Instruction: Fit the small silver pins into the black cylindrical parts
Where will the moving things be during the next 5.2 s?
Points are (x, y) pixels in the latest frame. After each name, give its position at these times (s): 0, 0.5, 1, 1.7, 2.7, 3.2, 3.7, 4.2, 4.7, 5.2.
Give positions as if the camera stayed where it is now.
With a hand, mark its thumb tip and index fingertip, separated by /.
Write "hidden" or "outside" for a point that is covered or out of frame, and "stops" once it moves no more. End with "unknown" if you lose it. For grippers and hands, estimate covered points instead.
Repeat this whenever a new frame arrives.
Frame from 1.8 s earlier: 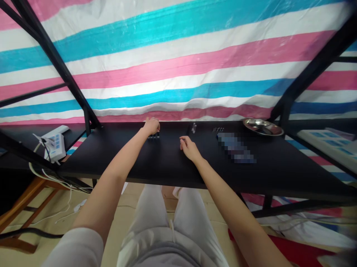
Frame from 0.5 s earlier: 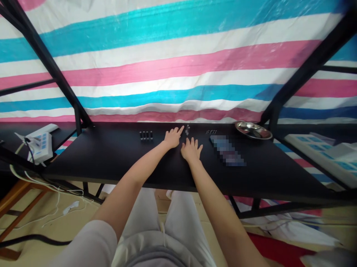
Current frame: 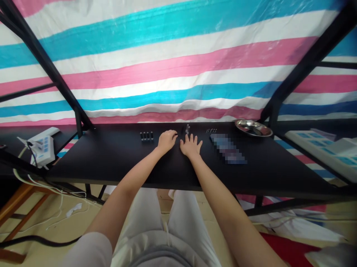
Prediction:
small silver pin: (187, 131) (186, 132) (179, 134) (177, 144) (175, 142) (171, 139) (171, 139) (171, 139) (171, 142) (171, 145)
left hand: (176, 136)/(177, 134) (164, 141)/(164, 139) (164, 142)/(164, 140) (164, 141)/(164, 140) (164, 142)/(164, 141) (162, 140)/(162, 139) (160, 138)/(160, 138) (162, 138)/(162, 138) (167, 142)/(165, 141) (168, 144)/(167, 143)
right hand: (181, 139)/(186, 135) (181, 139)/(185, 134) (179, 143)/(177, 140) (179, 143)/(176, 141) (178, 145)/(178, 144) (176, 143)/(176, 143) (176, 142)/(175, 141) (176, 141)/(175, 140) (172, 145)/(171, 141) (172, 148)/(170, 142)

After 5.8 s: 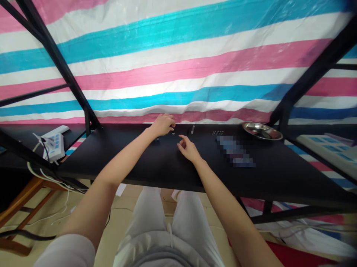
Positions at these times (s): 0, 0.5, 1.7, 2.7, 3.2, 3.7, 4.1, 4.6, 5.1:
black cylindrical part: (173, 128) (162, 133) stops
small silver pin: (173, 133) (162, 137) (161, 138) (160, 138) (160, 139) (160, 139) (160, 139) (160, 139) hidden
black cylindrical part: (188, 131) (188, 131) (188, 131) (188, 131) (188, 131) (181, 134) (176, 137) (170, 140) (170, 139)
small silver pin: (192, 130) (192, 130) (192, 130) (192, 130) (192, 130) (190, 129) (183, 136) (175, 143) (175, 139)
left hand: (173, 131)/(173, 129) (162, 132)/(164, 131) (160, 134)/(163, 132) (176, 139)/(178, 137) (176, 145)/(179, 144) (176, 146)/(179, 145) (175, 145)/(178, 142) (170, 143)/(172, 139) (171, 140)/(170, 139)
right hand: (179, 145)/(178, 136) (181, 144)/(178, 138) (181, 144)/(179, 138) (184, 143)/(182, 138) (189, 140)/(192, 135) (185, 133)/(190, 132) (182, 137)/(181, 136) (176, 143)/(175, 143) (177, 141)/(176, 141)

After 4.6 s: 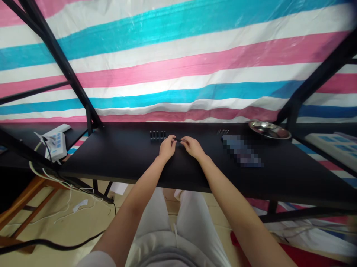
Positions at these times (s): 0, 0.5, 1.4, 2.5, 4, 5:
black cylindrical part: (175, 139) (175, 138) (178, 137) (179, 139) (170, 133) (170, 133)
small silver pin: (180, 142) (181, 138) (183, 137) (183, 136) (169, 139) (170, 138)
left hand: (175, 142)/(177, 138) (176, 139)/(176, 138) (178, 138)/(177, 138) (179, 140)/(178, 138) (165, 134)/(169, 139) (177, 148)/(179, 144)
right hand: (182, 142)/(180, 142) (183, 140)/(181, 140) (185, 139)/(182, 136) (185, 139)/(182, 134) (171, 139)/(172, 135) (184, 148)/(181, 142)

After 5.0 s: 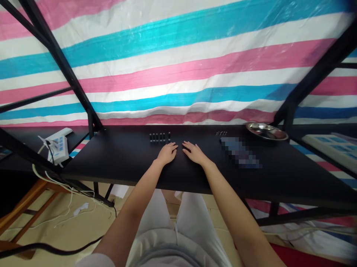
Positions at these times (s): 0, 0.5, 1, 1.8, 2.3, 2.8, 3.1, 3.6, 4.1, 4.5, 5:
black cylindrical part: (169, 135) (169, 135) (169, 135) (169, 132) (177, 142) (173, 138) (177, 143) hidden hidden hidden hidden
small silver pin: (169, 139) (169, 139) (169, 139) (175, 142) (180, 143) (183, 138) (180, 142) (180, 142) (189, 136) (194, 133) (192, 129)
left hand: (176, 150)/(178, 146) (176, 150)/(178, 146) (176, 150)/(179, 146) (173, 138)/(171, 133) (177, 142)/(178, 142) (173, 136)/(172, 138) (181, 143)/(180, 143) (181, 144)/(180, 144) (181, 146)/(180, 145) (177, 146)/(179, 146) (179, 149)/(181, 150)

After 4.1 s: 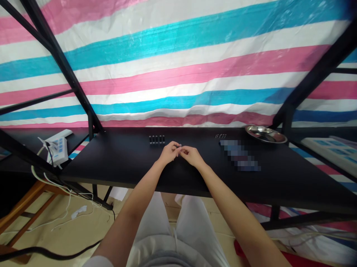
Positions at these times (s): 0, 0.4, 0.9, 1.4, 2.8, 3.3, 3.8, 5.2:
black cylindrical part: (164, 138) (164, 138) (164, 138) (164, 138) (173, 143) (177, 144) (177, 144) (171, 142)
small silver pin: (164, 142) (164, 142) (164, 142) (164, 142) (177, 143) (182, 144) (182, 144) (176, 142)
small silver pin: (188, 139) (194, 135) (192, 131) stops
left hand: (181, 148)/(179, 147) (176, 148)/(178, 149) (179, 151)/(180, 152) (180, 151)/(182, 153) (172, 143)/(173, 141) (176, 144)/(177, 142) (174, 143)/(176, 144) (167, 138)/(168, 146)
right hand: (179, 152)/(179, 154) (189, 137)/(191, 141) (189, 134)/(189, 135) (190, 135)/(191, 135) (183, 142)/(182, 143) (184, 138)/(184, 148) (184, 138)/(184, 147) (179, 144)/(176, 142)

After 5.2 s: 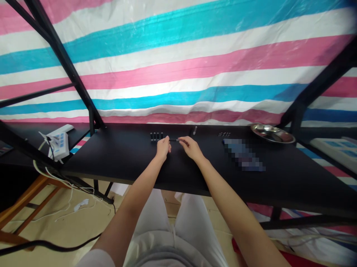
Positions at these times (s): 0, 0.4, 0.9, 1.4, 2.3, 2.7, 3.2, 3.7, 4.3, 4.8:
black cylindrical part: (172, 139) (174, 143) (176, 143) (178, 142) (191, 132) stops
small silver pin: (178, 139) (182, 138) hidden hidden (192, 133) stops
left hand: (169, 135)/(169, 143) (173, 137)/(170, 147) (178, 144)/(176, 147) (176, 142)/(178, 143) (179, 146)/(182, 145) (179, 147)/(182, 145) (178, 147)/(181, 145) (178, 146)/(181, 145) (168, 141)/(162, 131) (167, 140)/(163, 132)
right hand: (180, 142)/(177, 139) (181, 142)/(179, 140) (179, 147)/(177, 150) (178, 145)/(176, 144) (190, 134)/(190, 135) (193, 136)/(192, 136) (194, 136)/(193, 135) (192, 135)/(194, 135) (195, 140)/(194, 141) (189, 143)/(187, 145)

